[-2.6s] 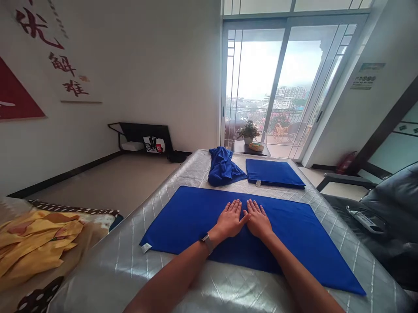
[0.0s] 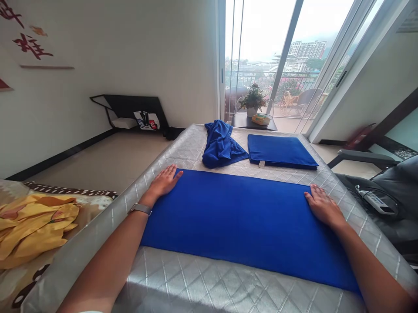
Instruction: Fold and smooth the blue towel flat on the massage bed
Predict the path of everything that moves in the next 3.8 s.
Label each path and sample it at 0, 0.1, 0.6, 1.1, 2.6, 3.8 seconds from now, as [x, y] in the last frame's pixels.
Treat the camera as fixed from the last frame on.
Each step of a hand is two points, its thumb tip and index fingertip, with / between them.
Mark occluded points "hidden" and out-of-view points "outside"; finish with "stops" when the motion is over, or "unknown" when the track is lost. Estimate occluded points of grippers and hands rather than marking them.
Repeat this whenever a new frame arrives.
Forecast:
left hand: [181, 173]/[177, 166] [181, 173]/[177, 166] [186, 172]/[178, 165] [251, 189]/[247, 178] [246, 200]/[243, 185] [236, 242]/[239, 214]

